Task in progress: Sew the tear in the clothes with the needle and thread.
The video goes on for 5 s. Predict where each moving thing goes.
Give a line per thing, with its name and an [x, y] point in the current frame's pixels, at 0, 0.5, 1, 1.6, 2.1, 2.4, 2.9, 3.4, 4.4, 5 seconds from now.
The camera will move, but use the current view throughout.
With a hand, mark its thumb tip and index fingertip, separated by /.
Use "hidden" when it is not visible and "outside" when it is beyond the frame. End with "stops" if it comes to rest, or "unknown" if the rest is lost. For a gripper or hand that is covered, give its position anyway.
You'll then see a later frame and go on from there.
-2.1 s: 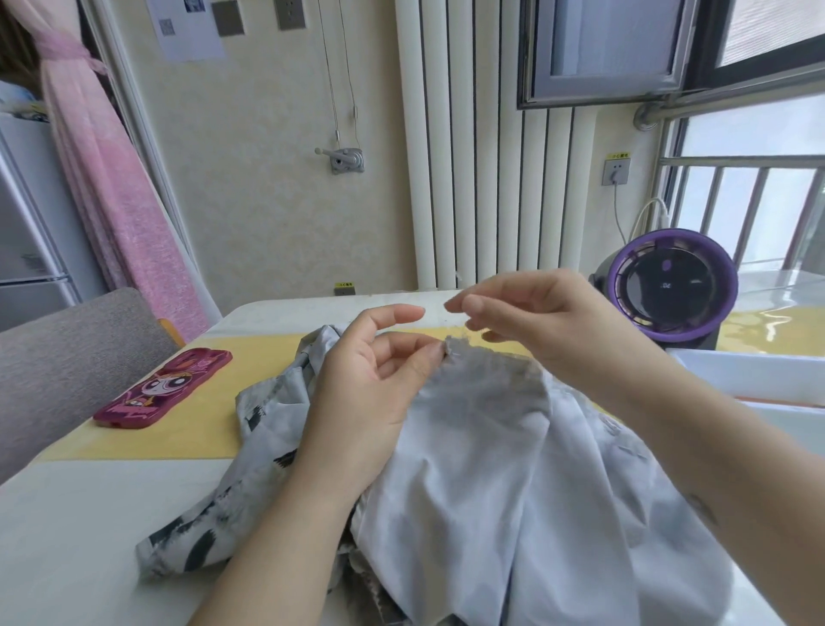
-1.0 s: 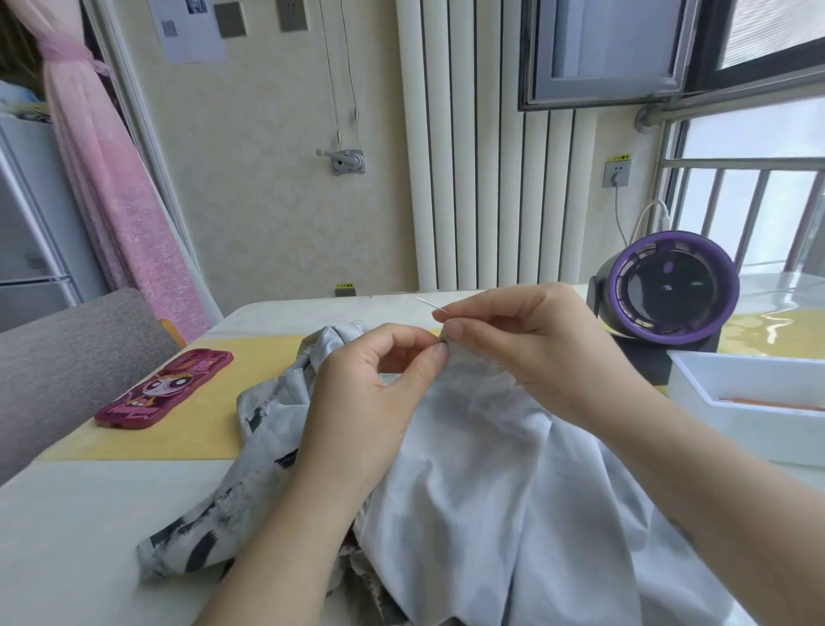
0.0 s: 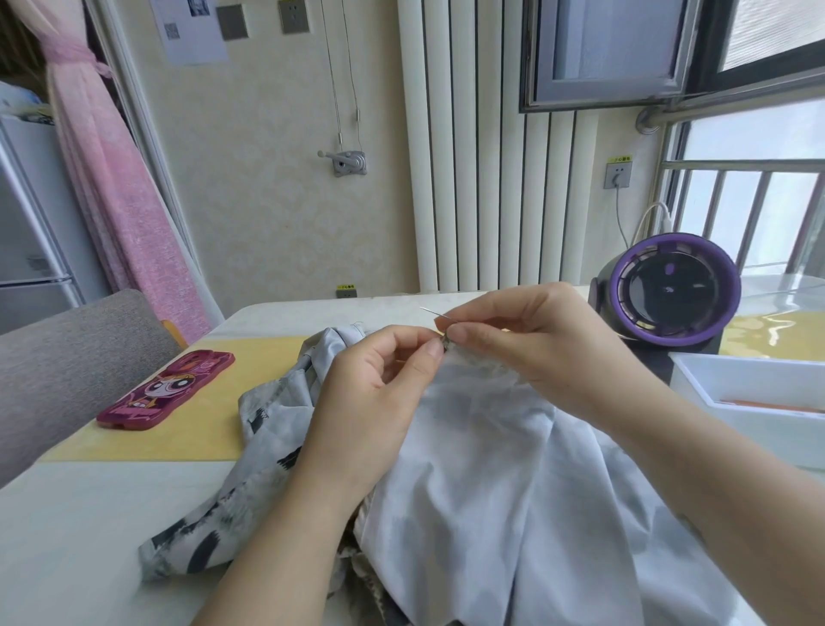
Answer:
sewing needle with white thread: [434, 312] [449, 291] [465, 337] [465, 334] [473, 332] [466, 335] [472, 337] [468, 345] [467, 337] [468, 338]
left hand: [440, 342]/[455, 344] [447, 347]/[454, 350] [467, 353]/[469, 361] [465, 357]/[478, 355] [476, 353]/[478, 358] [471, 355]/[477, 355] [466, 362]/[474, 361] [470, 360]/[476, 363] [451, 365]/[456, 361] [457, 363]/[459, 363]
right hand: [444, 330]/[434, 324] [458, 313]/[443, 314] [484, 325]/[476, 328] [481, 325]/[468, 323] [480, 314]/[469, 316] [478, 316]/[465, 317] [479, 318]/[468, 320] [484, 332]/[464, 334] [473, 340]/[459, 349] [479, 335]/[460, 342]

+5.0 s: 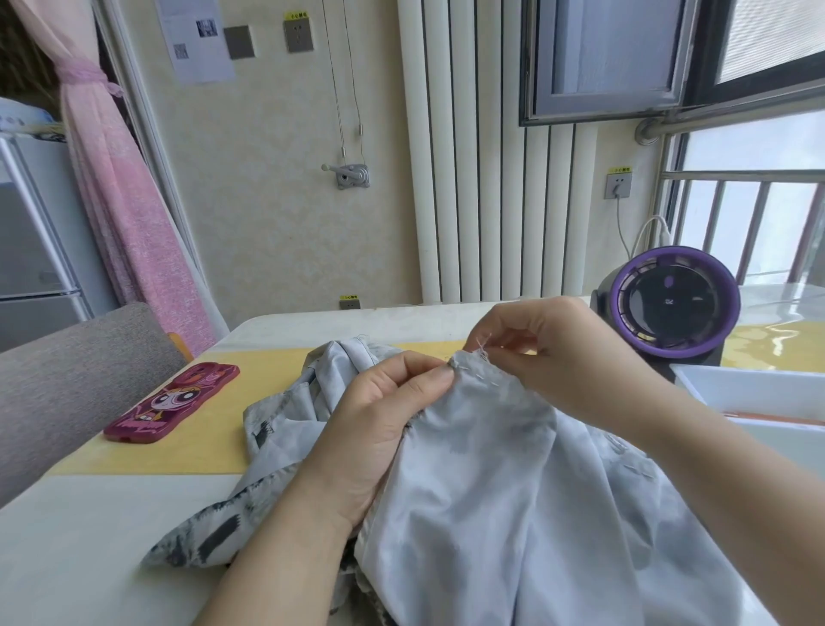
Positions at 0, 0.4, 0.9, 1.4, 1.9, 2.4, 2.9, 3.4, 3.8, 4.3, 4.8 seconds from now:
grey patterned garment: [447, 490] [444, 489] [443, 494] [435, 499] [434, 493] [436, 492] [444, 492] [432, 501] [423, 500] [423, 485] [430, 488]
sewing needle with white thread: [469, 352] [459, 355] [446, 359] [431, 364] [446, 327] [477, 402] [482, 317] [434, 386] [465, 319] [465, 338] [468, 340]
left hand: [458, 379]/[460, 379] [443, 367]/[452, 368] [452, 371]/[456, 379] [419, 373]/[420, 389] [400, 351]/[402, 359] [426, 362]/[431, 361] [431, 373]/[435, 371] [409, 370]/[411, 369] [418, 361]/[424, 356] [415, 361]/[420, 356] [421, 348]/[426, 354]
right hand: [480, 349]/[461, 357] [455, 336]/[446, 327] [443, 358]/[439, 362] [427, 341]/[438, 356] [449, 334]/[442, 344] [455, 369]/[462, 384] [471, 315]/[479, 335] [437, 392]/[435, 402] [442, 331]/[443, 334] [441, 365]/[464, 370] [446, 373]/[472, 372]

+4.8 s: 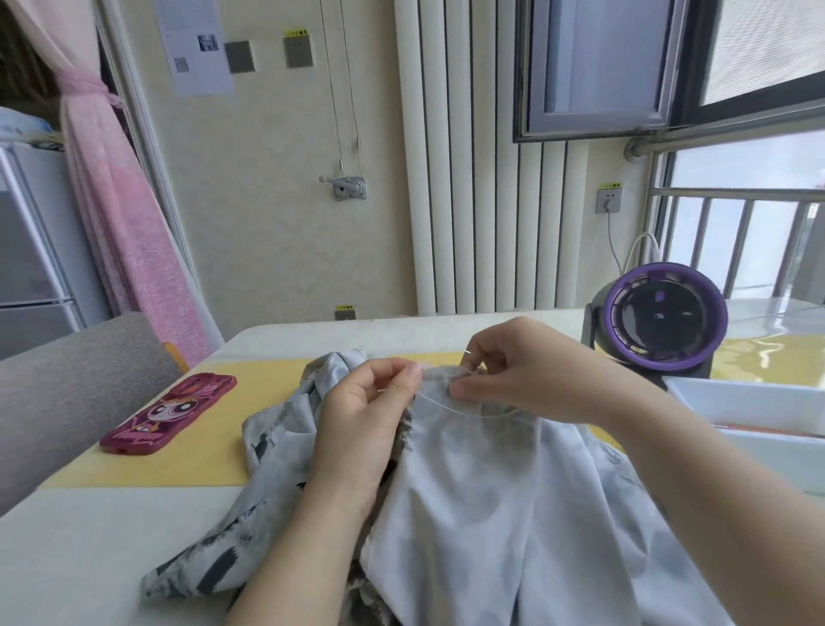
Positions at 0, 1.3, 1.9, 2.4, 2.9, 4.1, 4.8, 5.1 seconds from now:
grey patterned garment: [432, 499] [415, 498] [414, 500] [414, 500] [414, 500] [428, 494] [428, 510] [434, 534]
sewing needle with white thread: [468, 354] [424, 372] [424, 377] [424, 376] [429, 378] [419, 343] [458, 324] [471, 339]
left hand: [423, 361]/[428, 367] [410, 361]/[422, 367] [412, 362]/[423, 368] [411, 363]/[424, 365] [418, 362]/[426, 363] [422, 360]/[434, 355] [417, 343]/[412, 359] [433, 394]/[436, 408]
right hand: [447, 385]/[472, 385] [434, 365]/[423, 365] [437, 371]/[432, 365] [438, 373]/[432, 366] [442, 375]/[437, 369] [434, 332]/[445, 350] [439, 346]/[451, 357] [449, 357]/[464, 372]

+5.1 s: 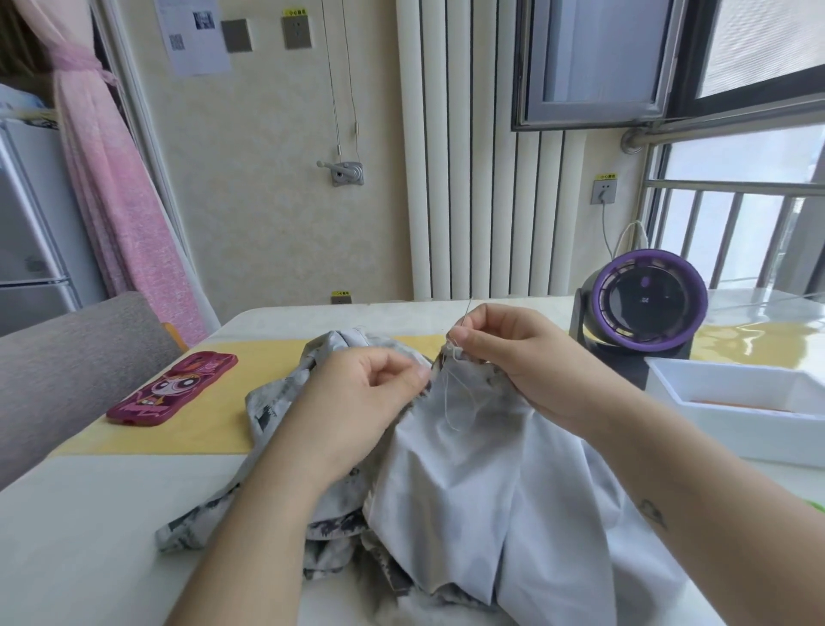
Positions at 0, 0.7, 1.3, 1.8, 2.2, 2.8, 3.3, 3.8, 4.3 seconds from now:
grey patterned garment: [432, 475] [477, 594] [440, 615] outside stops
sewing needle with white thread: [467, 314] [511, 351] [547, 408] [510, 497] [496, 516] [473, 473] [463, 478] [459, 465] [440, 472]
left hand: [431, 364]/[433, 377] [503, 428]/[506, 437] [433, 435]/[454, 459] [464, 491]/[465, 451] [455, 498]/[451, 462] [450, 471]/[467, 485] [430, 444]/[450, 457] [424, 439]/[430, 450] [404, 438]/[422, 448]
right hand: [446, 330]/[460, 344] [485, 374]/[495, 388] [516, 430]/[530, 454] [500, 494]/[520, 528] [533, 458]/[538, 496] [488, 473]/[487, 493] [488, 467]/[461, 471] [478, 458]/[463, 462] [469, 470]/[448, 477]

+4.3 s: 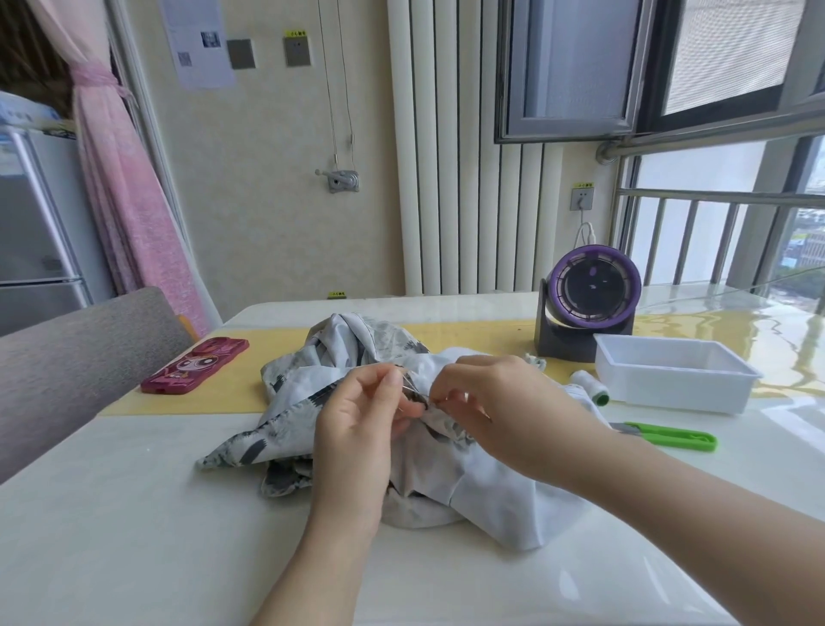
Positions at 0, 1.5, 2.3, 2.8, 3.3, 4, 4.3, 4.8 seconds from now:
grey patterned garment: [410, 432] [410, 432] [430, 430] [439, 438] [446, 436] [437, 446] stops
sewing needle with white thread: [419, 394] [433, 384] [459, 306] [460, 281] [458, 238] [461, 228] [453, 231] [446, 233]
left hand: [393, 368]/[405, 372] [418, 385]/[425, 386] [448, 359]/[461, 345] [478, 366]/[477, 374] [500, 359]/[489, 382] [514, 391]/[498, 399] stops
right hand: [439, 391]/[425, 398] [446, 386]/[433, 390] [447, 322]/[441, 333] [453, 296]/[445, 310] [446, 256]/[444, 272] [450, 249]/[451, 267] [450, 247]/[452, 267] [441, 249]/[445, 268]

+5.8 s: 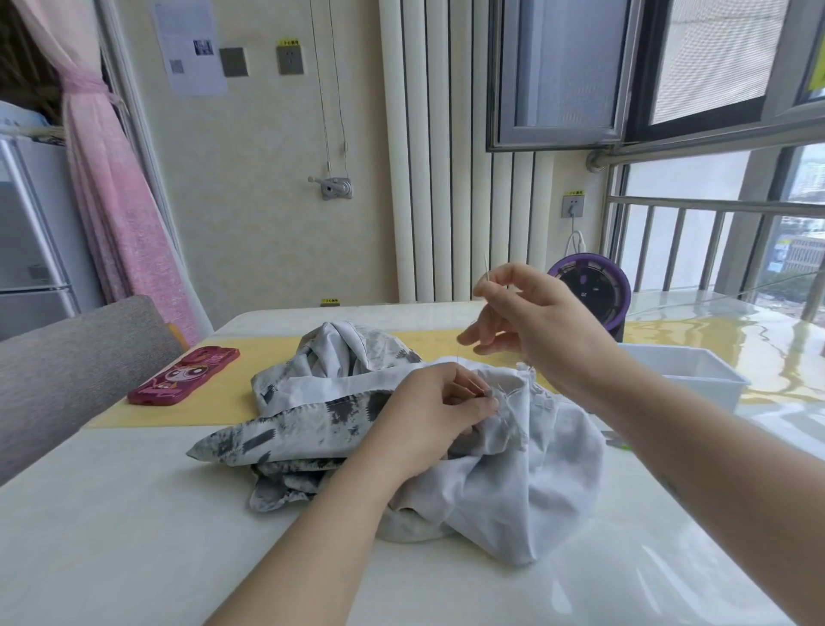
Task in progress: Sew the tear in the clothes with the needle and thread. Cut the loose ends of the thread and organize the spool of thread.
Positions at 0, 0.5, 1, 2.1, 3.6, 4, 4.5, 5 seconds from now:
grey patterned garment: [432, 458] [433, 458] [434, 461] [430, 442] [400, 426] stops
sewing needle with white thread: [487, 270] [485, 277] [498, 380] hidden hidden hidden hidden hidden
green thread snips: [619, 441] [619, 441] [619, 441] [619, 441] [608, 442] [581, 437] [573, 433] [566, 434]
left hand: [498, 397]/[493, 395] [506, 408]/[501, 417] [499, 406]/[492, 416] [507, 384]/[513, 396] [502, 369]/[513, 377] [503, 367]/[513, 380] stops
right hand: [479, 283]/[476, 296] [493, 297]/[486, 302] [491, 410]/[510, 410] [502, 339]/[472, 333] [532, 402]/[523, 439] [519, 396]/[517, 426] [515, 395]/[511, 423] [512, 394]/[506, 416]

